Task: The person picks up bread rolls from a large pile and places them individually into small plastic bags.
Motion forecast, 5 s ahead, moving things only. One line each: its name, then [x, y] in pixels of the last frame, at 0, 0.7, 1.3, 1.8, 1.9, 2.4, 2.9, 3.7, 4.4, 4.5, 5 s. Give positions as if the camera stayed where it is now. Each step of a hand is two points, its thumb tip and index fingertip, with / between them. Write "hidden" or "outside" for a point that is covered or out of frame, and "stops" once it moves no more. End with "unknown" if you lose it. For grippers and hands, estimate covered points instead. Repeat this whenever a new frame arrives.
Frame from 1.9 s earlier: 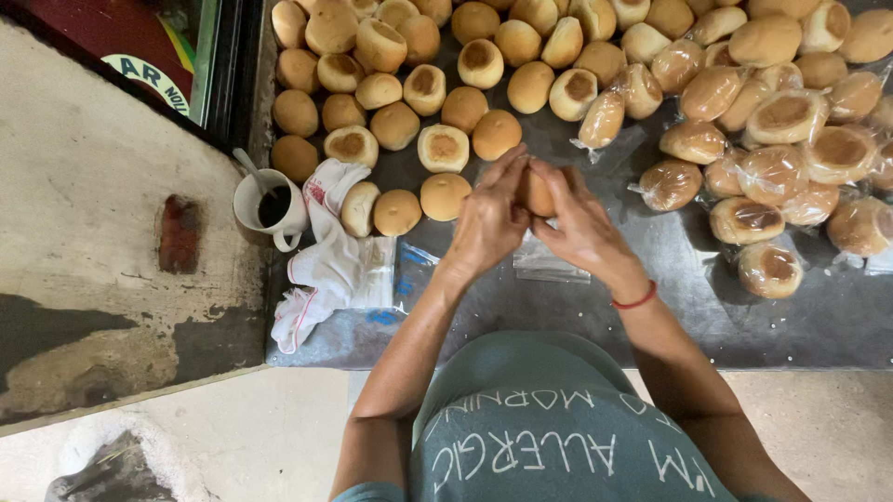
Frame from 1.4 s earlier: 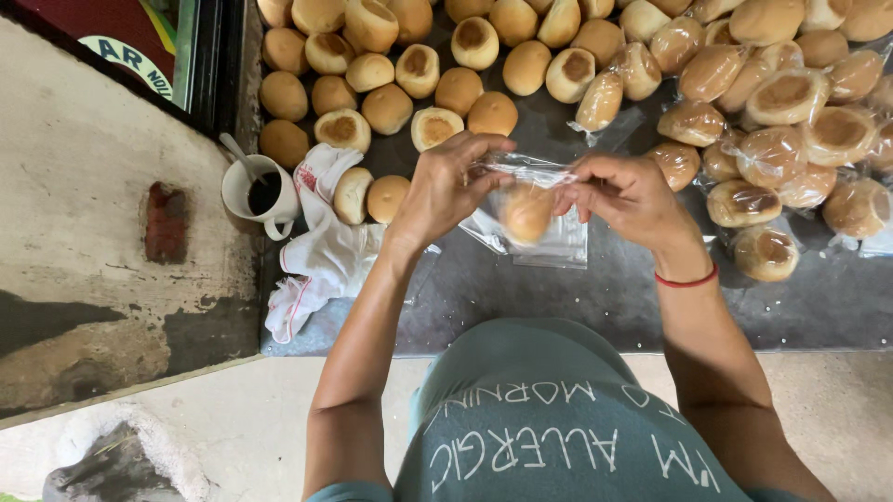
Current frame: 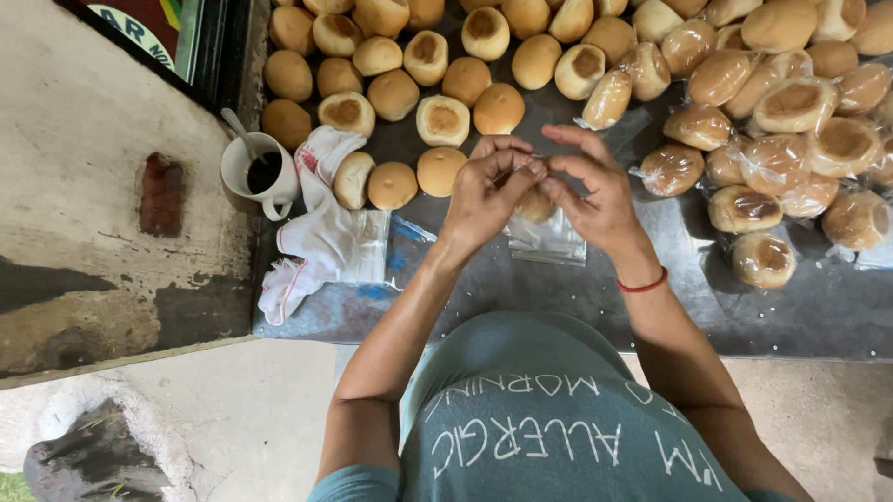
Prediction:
golden bread roll: [534, 204] [544, 206] [562, 179] [632, 137] stops
small clear plastic bag: [534, 198] [544, 200] [565, 177] [632, 137] stops
golden bread roll: [579, 71] [579, 71] [579, 71] [579, 71] [579, 71] [579, 71] [572, 60] [520, 188] [496, 217] [493, 221] [551, 213]
small clear plastic bag: hidden hidden hidden [527, 196] [535, 194] [506, 202] [430, 191] [486, 207] [508, 212] [499, 219] [549, 212]
left hand: [536, 169]/[538, 162] [531, 187]/[543, 183] [503, 178]/[486, 142] [509, 173]/[511, 169] [513, 182]/[510, 183] [493, 197]/[491, 188] [443, 206]/[432, 176] [494, 221]/[497, 176] [496, 236]/[521, 204] [477, 221]/[490, 204] [501, 195]/[502, 190]
right hand: [542, 183]/[546, 163] [553, 182]/[556, 165] [621, 171]/[616, 170] [563, 179]/[560, 180] [565, 173]/[564, 175] [518, 194]/[522, 191] [562, 90]/[583, 28] [514, 218]/[530, 166] [526, 222]/[525, 213] [540, 229]/[541, 223] [560, 217]/[568, 178]

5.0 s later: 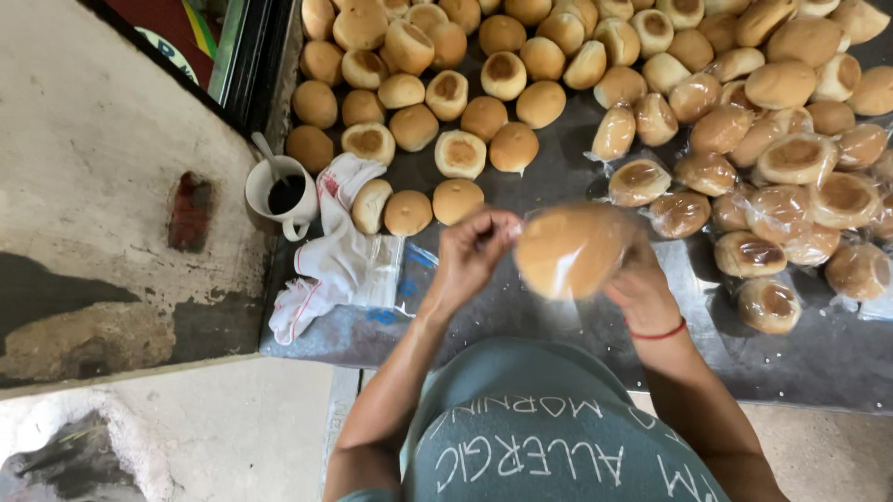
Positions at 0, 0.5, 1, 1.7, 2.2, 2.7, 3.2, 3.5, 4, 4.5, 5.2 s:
golden bread roll: [569, 251] [534, 280] [530, 248] [586, 206] [589, 125] stops
small clear plastic bag: [569, 251] [534, 274] [530, 248] [590, 204] [589, 125] stops
small clear plastic bag: hidden hidden hidden hidden hidden [546, 216] [507, 236] [512, 246] [502, 229] [513, 225] [425, 262]
stack of clear plastic bags: [559, 259] [559, 259] [559, 259] [559, 259] [557, 225] [519, 264] [508, 290] stops
left hand: [519, 230]/[519, 226] [527, 249]/[527, 250] [523, 224]/[515, 220] [531, 214]/[535, 212] [536, 222]/[532, 211] [517, 206]/[518, 200] [505, 212]/[521, 206] [496, 201]/[517, 214] [496, 221]/[485, 223] [488, 224]/[493, 231] [408, 267]/[410, 261]
right hand: [574, 255]/[583, 218] [540, 232]/[539, 228] [540, 232]/[536, 223] [642, 196]/[638, 198] [593, 227]/[620, 193] [569, 200]/[570, 196] [513, 211]/[521, 219] [514, 202]/[528, 218] [511, 237]/[503, 247] [534, 221]/[541, 238] [454, 203]/[489, 185]

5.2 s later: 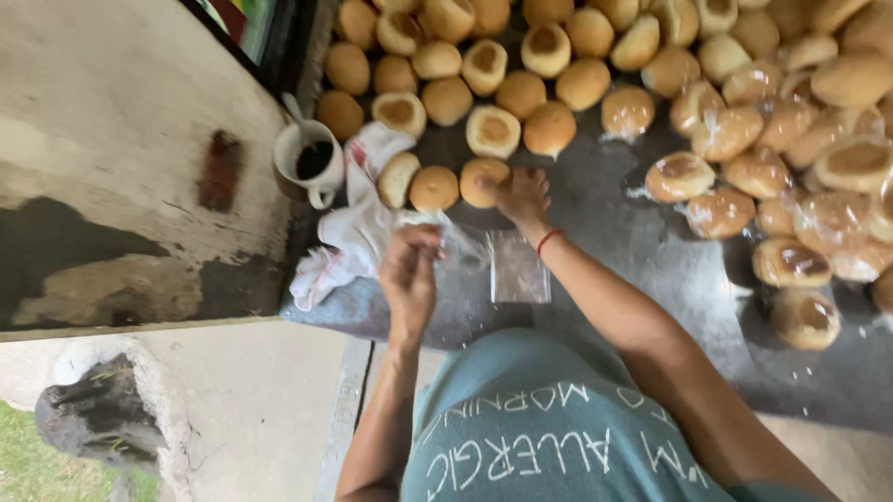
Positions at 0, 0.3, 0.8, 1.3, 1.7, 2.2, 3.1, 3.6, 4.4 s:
golden bread roll: [484, 181] [485, 181] [515, 233] [476, 232] [513, 264] [599, 221] [534, 254] [537, 278] [636, 210]
small clear plastic bag: [449, 240] [449, 249] [480, 252] [487, 236] [513, 256] [591, 218] [534, 249] [536, 274] [636, 210]
left hand: [431, 243]/[434, 238] [456, 252]/[449, 224] [492, 249]/[491, 201] [498, 264]/[518, 217] [488, 254]/[501, 220] [543, 253]/[540, 251] [548, 273]/[552, 256] [535, 252]/[534, 257] [533, 234]/[532, 219]
right hand: [481, 180]/[520, 164] [473, 185]/[508, 155] [513, 253]/[512, 211] [526, 262]/[526, 228] [542, 266]/[543, 256] [623, 266]/[611, 265] [555, 255]/[552, 253] [548, 258]/[547, 251] [558, 254]/[559, 253]

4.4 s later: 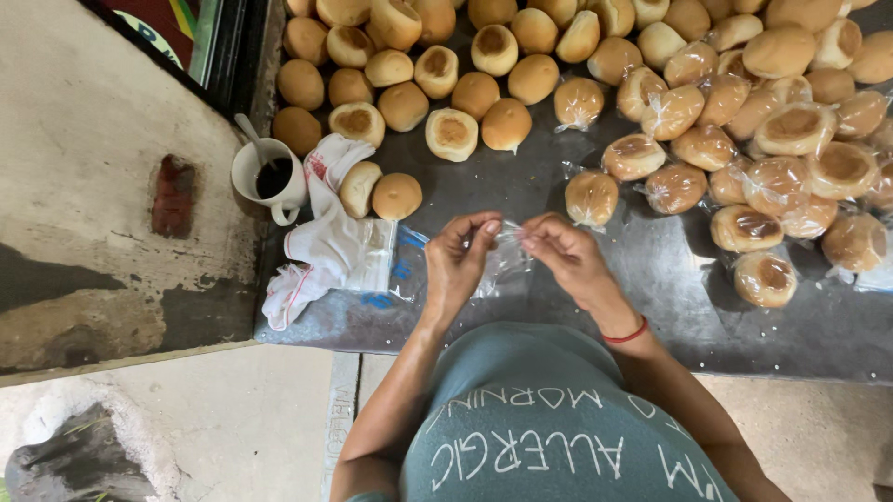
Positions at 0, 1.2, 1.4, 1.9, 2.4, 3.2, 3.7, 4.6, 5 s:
golden bread roll: [451, 134] [438, 141] [459, 186] [481, 235] [481, 242] [487, 251] [487, 286] [514, 205] [495, 234]
small clear plastic bag: [505, 251] [410, 249] [419, 256] [468, 277] [452, 265] [475, 259] [487, 275] [511, 217] [495, 228]
left hand: [494, 229]/[491, 215] [424, 269]/[404, 247] [433, 265]/[414, 241] [481, 266]/[473, 231] [444, 255]/[445, 212] [469, 263]/[468, 213] [457, 270]/[473, 254] [491, 250]/[489, 242] [483, 201]/[482, 194]
right hand: [522, 247]/[522, 246] [448, 167]/[424, 128] [480, 168]/[460, 175] [501, 245]/[498, 210] [486, 264]/[489, 215] [495, 280]/[486, 234] [514, 280]/[511, 273] [550, 265]/[542, 265] [539, 204]/[528, 204]

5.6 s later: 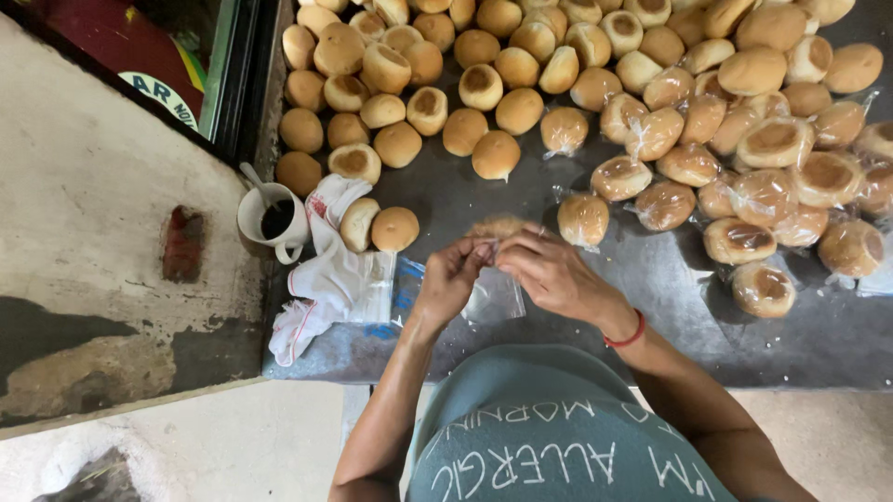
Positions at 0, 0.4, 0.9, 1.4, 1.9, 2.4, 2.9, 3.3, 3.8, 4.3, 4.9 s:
golden bread roll: [502, 230] [509, 294] [506, 285] [504, 285] [529, 252] [535, 167] stops
small clear plastic bag: [497, 240] [509, 290] [506, 282] [503, 282] [532, 250] [535, 167] stops
golden bread roll: [395, 229] [395, 229] [395, 229] [395, 229] [395, 229] [395, 229] [395, 229] [405, 234] [420, 247] [468, 258] [478, 273]
small clear plastic bag: hidden hidden hidden hidden hidden [493, 250] [460, 276] [371, 301] [406, 280] [451, 287] [475, 271]
left hand: [482, 251]/[491, 246] [497, 270]/[500, 256] [491, 267]/[494, 264] [497, 268]/[500, 267] [488, 270]/[463, 225] [486, 250]/[477, 231] [436, 265]/[440, 273] [375, 310]/[379, 298] [420, 286]/[399, 265] [456, 284]/[444, 240] [462, 293]/[474, 252]
right hand: [510, 270]/[506, 265] [516, 261]/[515, 260] [507, 267]/[503, 260] [516, 272]/[510, 262] [580, 241]/[577, 235] [538, 244]/[536, 241] [482, 252]/[487, 248] [393, 238]/[423, 210] [420, 262]/[423, 220] [464, 289]/[474, 226] [501, 273]/[492, 251]

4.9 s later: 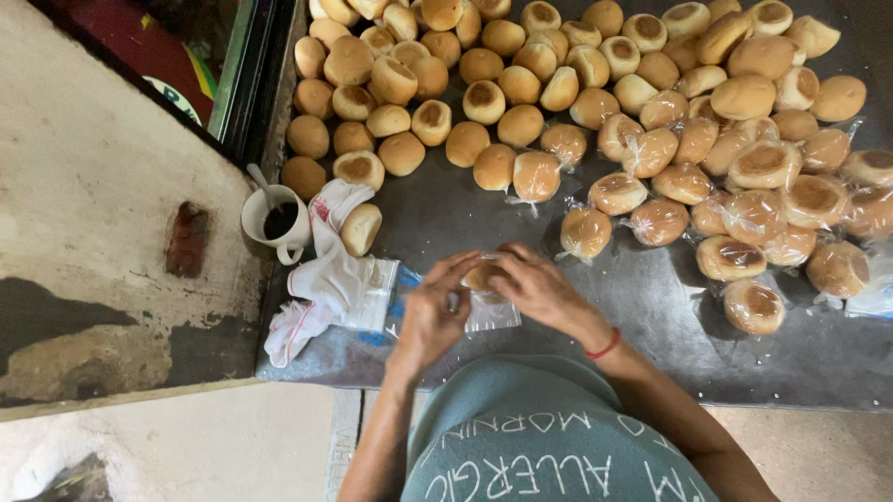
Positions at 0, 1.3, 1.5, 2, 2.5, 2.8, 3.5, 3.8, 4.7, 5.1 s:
golden bread roll: [481, 276] [505, 319] [492, 306] [481, 288] [492, 303] [500, 267] [483, 230] stops
small clear plastic bag: [481, 272] [501, 311] [492, 301] [480, 286] [492, 299] [503, 265] [483, 230] stops
golden bread roll: [494, 167] [494, 167] [494, 167] [494, 167] [494, 167] [494, 167] [494, 167] [494, 167] [500, 184] [490, 187]
small clear plastic bag: hidden hidden hidden hidden hidden hidden [477, 297] [486, 302] [452, 284] [429, 282]
left hand: [464, 297]/[477, 256] [494, 291]/[489, 282] [486, 285]/[486, 275] [461, 264]/[463, 262] [489, 275]/[490, 273] [480, 270]/[468, 247] [471, 270]/[469, 268] [488, 281]/[482, 285] [440, 273]/[441, 270] [422, 277]/[421, 264]
right hand: [501, 279]/[493, 258] [502, 278]/[496, 275] [503, 278]/[500, 275] [511, 284]/[511, 280] [503, 284]/[504, 274] [537, 261]/[533, 256] [519, 261]/[520, 259] [490, 296]/[501, 270] [490, 209]/[499, 197] [479, 202]/[501, 165]

